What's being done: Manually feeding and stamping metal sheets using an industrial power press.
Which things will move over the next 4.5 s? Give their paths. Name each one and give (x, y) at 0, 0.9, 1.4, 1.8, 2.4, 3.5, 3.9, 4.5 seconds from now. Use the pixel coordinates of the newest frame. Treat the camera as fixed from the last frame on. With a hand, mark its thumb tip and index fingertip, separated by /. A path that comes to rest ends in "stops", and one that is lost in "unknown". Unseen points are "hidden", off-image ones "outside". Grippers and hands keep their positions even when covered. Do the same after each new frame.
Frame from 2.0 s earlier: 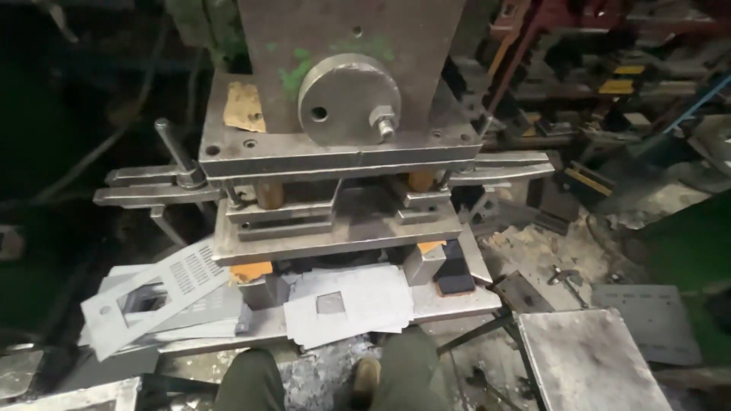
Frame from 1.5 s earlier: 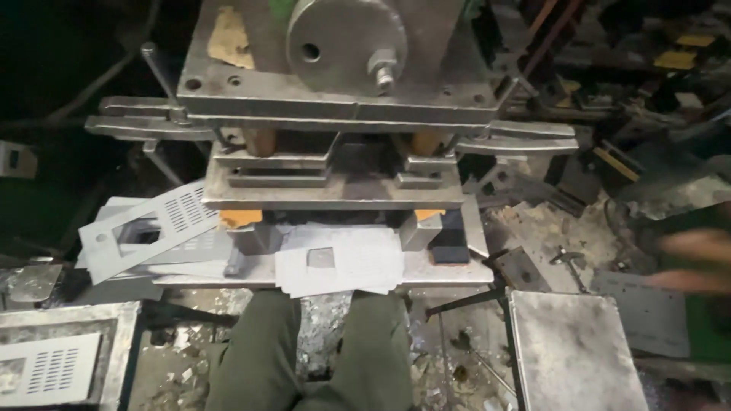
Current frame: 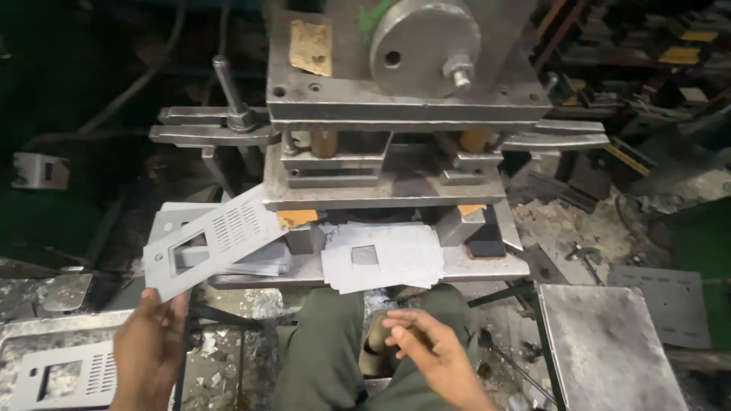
grey slotted metal sheet: (217, 242) (289, 231) hidden hidden hidden (389, 251) stops
grey slotted metal sheet: hidden (225, 232) (225, 232) (225, 232) (220, 236) (326, 215) (438, 152) hidden
left hand: (152, 292)/(166, 287) (207, 271)/(221, 283) (344, 192)/(362, 194) (227, 304)/(237, 295) (163, 265)/(164, 263) (234, 251)/(251, 252) (336, 180)/(355, 185) (133, 226)/(139, 226)
right hand: (401, 334)/(392, 318) (391, 313)/(376, 307) (423, 159)/(414, 156) (424, 156)/(418, 150) (412, 154)/(410, 153) (411, 272)/(398, 278) (420, 161)/(409, 164) (406, 157)/(401, 154)

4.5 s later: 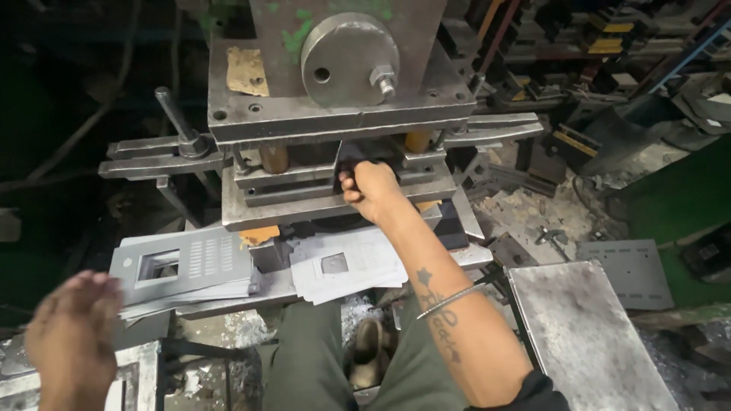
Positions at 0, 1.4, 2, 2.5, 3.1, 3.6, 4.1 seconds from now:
grey slotted metal sheet: (180, 265) (131, 283) (344, 221) hidden hidden hidden (356, 242)
left hand: (80, 282)/(87, 281) (57, 349)/(70, 347) (261, 244)/(276, 241) (235, 244)/(251, 239) (102, 282)/(86, 294) (102, 286)/(102, 298) unknown
right hand: (352, 172)/(347, 170) (362, 178)/(355, 174) (366, 269)/(360, 275) (357, 166)/(349, 164) (352, 166)/(346, 166) (359, 168)/(350, 164) (389, 266)/(384, 273)

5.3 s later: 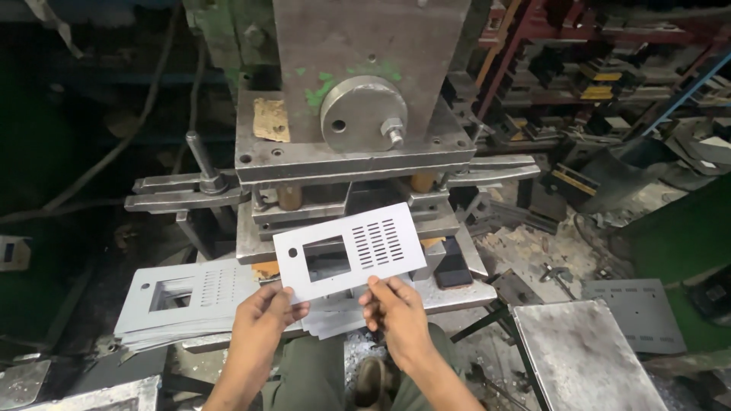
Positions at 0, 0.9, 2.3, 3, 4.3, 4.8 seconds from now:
grey slotted metal sheet: (349, 251) hidden (352, 215) (351, 302) stops
grey slotted metal sheet: (191, 293) (191, 293) (160, 300) (364, 233) (360, 197) (361, 233)
grey slotted metal sheet: hidden hidden hidden (189, 301) (180, 300) (169, 315)
left hand: (286, 290)/(299, 289) (290, 290)/(305, 284) (79, 334)/(90, 337) (289, 252)/(303, 253) (106, 326)/(108, 333) (84, 362)/(93, 363)
right hand: (374, 280)/(371, 289) (374, 202)/(367, 196) (368, 222)/(366, 227) (370, 253)/(360, 260) (356, 204)/(352, 210) (361, 208)/(356, 206)

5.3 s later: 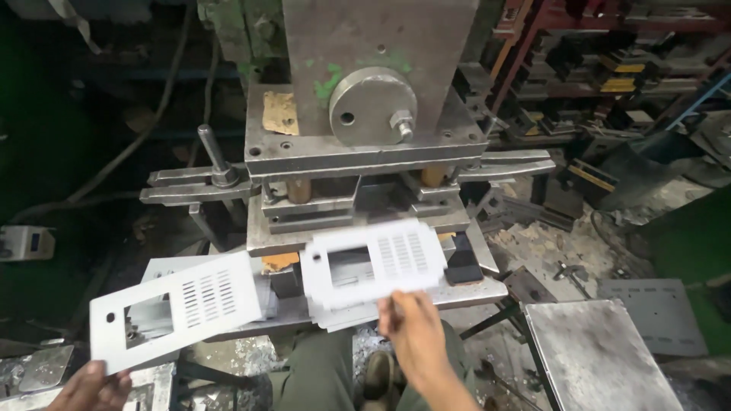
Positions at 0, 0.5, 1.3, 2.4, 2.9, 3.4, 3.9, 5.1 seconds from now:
grey slotted metal sheet: (372, 263) (363, 288) (363, 288) (363, 288) hidden hidden hidden hidden
grey slotted metal sheet: (175, 311) (260, 279) hidden hidden (376, 275) (360, 293) stops
grey slotted metal sheet: hidden (195, 283) (195, 283) (198, 285) (148, 323) (373, 231) hidden hidden
grey slotted metal sheet: hidden hidden hidden hidden (206, 285) (206, 285) (206, 285) (179, 299)
left hand: (95, 358)/(113, 354) (215, 335)/(225, 325) (280, 288)/(295, 284) (124, 314)/(129, 317) (66, 362)/(78, 366) (303, 257)/(318, 255) (245, 301)/(257, 296) (99, 326)/(109, 338)
right hand: (396, 288)/(391, 294) (363, 320)/(354, 329) (370, 199)/(364, 197) (379, 201)/(374, 194) (407, 295)/(401, 299) (382, 257)/(370, 260) (385, 201)/(375, 201) (375, 205)/(365, 198)

